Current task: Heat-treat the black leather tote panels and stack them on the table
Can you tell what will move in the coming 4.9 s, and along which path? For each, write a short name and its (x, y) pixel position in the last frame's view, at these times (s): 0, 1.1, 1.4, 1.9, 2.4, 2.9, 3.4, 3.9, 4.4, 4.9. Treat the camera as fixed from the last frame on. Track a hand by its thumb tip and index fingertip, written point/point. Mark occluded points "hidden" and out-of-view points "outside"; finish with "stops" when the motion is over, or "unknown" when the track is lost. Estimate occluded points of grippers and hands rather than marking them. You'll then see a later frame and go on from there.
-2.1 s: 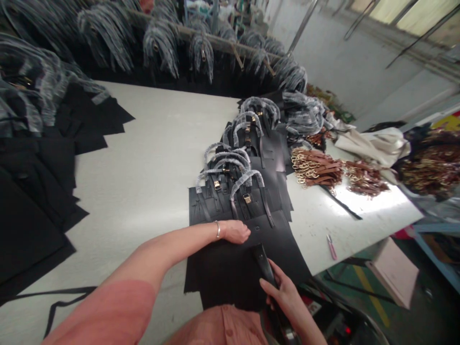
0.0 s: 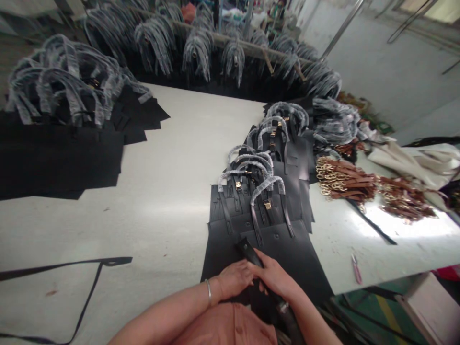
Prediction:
black handheld nozzle tool with hose: (257, 265) (286, 251) (288, 248) (288, 244) (284, 244) (293, 287) (291, 288) (286, 286) (277, 274) (282, 264)
black leather tote panel with handle: (277, 266) (291, 275) (293, 275) (294, 274) (291, 274) (286, 269) (286, 270) (286, 273) (283, 272) (253, 273)
left hand: (255, 285)/(257, 280) (270, 247)/(263, 241) (271, 252)/(273, 244) (276, 255)/(277, 247) (271, 256)/(270, 251) (259, 256)/(259, 247) (259, 255)/(258, 245) (259, 258)/(259, 248) (257, 261)/(260, 250) (257, 225)/(257, 220)
right hand: (246, 260)/(246, 247) (280, 254)/(275, 248) (280, 253)/(276, 251) (287, 258)/(279, 252) (283, 256)/(275, 248) (296, 302)/(291, 265) (289, 297)/(283, 263) (286, 294)/(279, 262) (279, 282)/(275, 254) (283, 276)/(283, 249)

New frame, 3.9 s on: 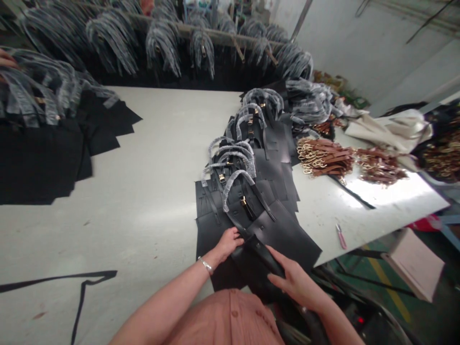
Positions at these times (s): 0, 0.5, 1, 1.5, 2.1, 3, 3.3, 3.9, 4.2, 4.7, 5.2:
black handheld nozzle tool with hose: (272, 263) (264, 254) (268, 244) (280, 251) (272, 266) (281, 269) (277, 282) (263, 269) (299, 260) (297, 242) (286, 217)
black leather tote panel with handle: (273, 251) (271, 251) (244, 257) (241, 256) (249, 274) (257, 277) (256, 278) (256, 276) (244, 243) (233, 234) (238, 230)
left hand: (248, 242)/(247, 234) (247, 245)/(249, 235) (243, 213)/(243, 208) (239, 212)/(238, 211) (238, 244)/(237, 242) (247, 254)/(245, 250) (248, 261)/(241, 245) (246, 259)/(246, 247) (214, 224)/(213, 213) (229, 201)/(222, 187) (228, 208)/(223, 190)
right hand: (272, 270)/(264, 243) (265, 260)/(260, 236) (269, 254)/(269, 230) (276, 265)/(275, 232) (277, 287)/(268, 249) (282, 282)/(277, 248) (282, 304)/(272, 262) (265, 282)/(261, 247) (294, 266)/(298, 243) (292, 245)/(296, 228) (280, 219)/(278, 204)

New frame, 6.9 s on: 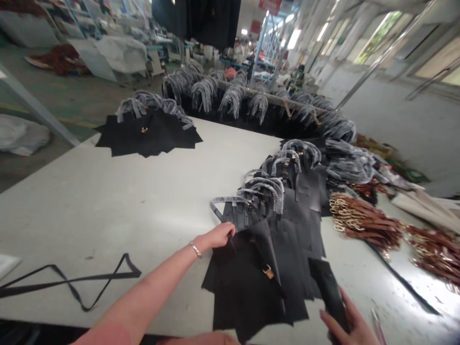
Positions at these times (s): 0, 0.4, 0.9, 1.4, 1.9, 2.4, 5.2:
black handheld nozzle tool with hose: (331, 297) (266, 277) (234, 254) (229, 248) (229, 243) (211, 251) (246, 262)
black leather tote panel with handle: (246, 278) (227, 280) (211, 280) (215, 277) (216, 277) (211, 285) (121, 177)
left hand: (225, 239)/(233, 238) (199, 238)/(207, 235) (211, 259)/(216, 248) (210, 257)/(216, 250) (205, 251)/(208, 235) (199, 257)/(195, 241) (215, 218)/(216, 216)
right hand: (322, 305)/(332, 285) (265, 296)/(267, 264) (231, 263)/(233, 241) (225, 256)/(225, 236) (226, 251)/(231, 231) (206, 259)/(205, 238) (241, 274)/(250, 253)

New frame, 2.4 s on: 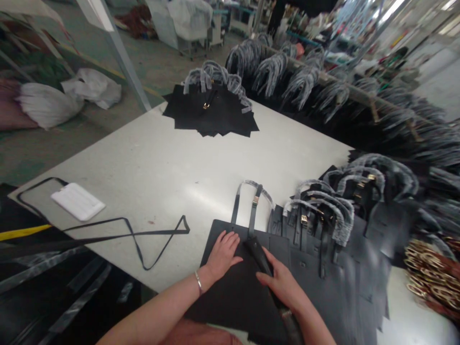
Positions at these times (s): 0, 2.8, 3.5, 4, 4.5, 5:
black handheld nozzle tool with hose: (264, 263) (301, 291) (278, 266) (276, 261) (331, 322) (333, 317)
black leather tote panel with handle: (241, 283) (182, 151) stops
black leather tote panel with handle: (305, 299) (305, 299) (290, 304) (291, 308) (292, 312) (295, 312)
left hand: (242, 258)/(241, 240) (272, 227)/(273, 226) (273, 301)/(283, 298) (270, 303)/(276, 300) (281, 297)/(290, 286) (280, 299)/(293, 289)
right hand: (259, 271)/(256, 244) (297, 305)/(304, 280) (273, 274)/(274, 248) (274, 269)/(277, 245) (330, 331)/(328, 300) (327, 314)/(322, 292)

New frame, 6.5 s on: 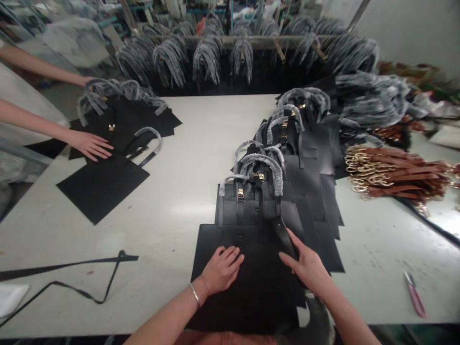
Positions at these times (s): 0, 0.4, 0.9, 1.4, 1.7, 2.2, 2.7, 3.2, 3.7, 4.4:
black handheld nozzle tool with hose: (287, 244) (258, 256) (222, 243) (255, 228) (324, 314) (316, 335) (352, 336) outside outside outside
black leather tote panel with handle: (243, 276) (241, 278) (238, 276) (231, 277) (227, 267) (230, 260) stops
left hand: (238, 268)/(245, 256) (237, 271)/(244, 260) (237, 270)/(240, 267) (240, 266)/(246, 251) (234, 248)/(239, 235) (261, 267)/(268, 251) (275, 270)/(280, 267) (307, 286)/(299, 284) (306, 287)/(302, 284) (309, 290)/(309, 280)
right hand: (285, 253)/(287, 230) (259, 271)/(251, 242) (223, 256)/(219, 230) (244, 236)/(254, 213) (314, 326)/(324, 294) outside/(306, 307) (338, 339)/(349, 314) outside outside outside/(343, 337)

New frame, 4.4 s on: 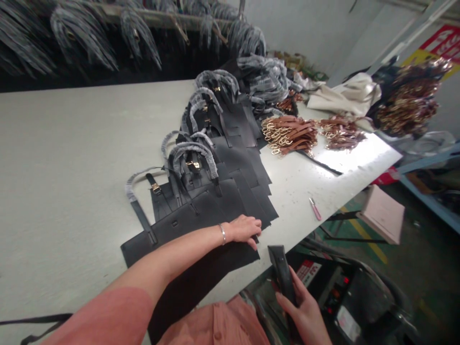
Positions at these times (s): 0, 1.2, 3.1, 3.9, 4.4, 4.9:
black handheld nozzle tool with hose: (284, 276) (247, 240) (283, 228) (199, 241) (187, 235) (195, 242)
black leather tote panel with handle: (183, 261) (186, 271) (178, 269) (156, 271) (150, 274) (155, 272)
left hand: (258, 245)/(257, 237) (229, 250)/(225, 228) (144, 205)/(152, 223) (165, 219)/(167, 221) (166, 222)/(170, 232) (155, 242)/(155, 247)
right hand: (277, 290)/(285, 264) (241, 251)/(243, 227) (270, 241)/(283, 220) (193, 255)/(198, 227) (176, 253)/(187, 224) (185, 260)/(198, 228)

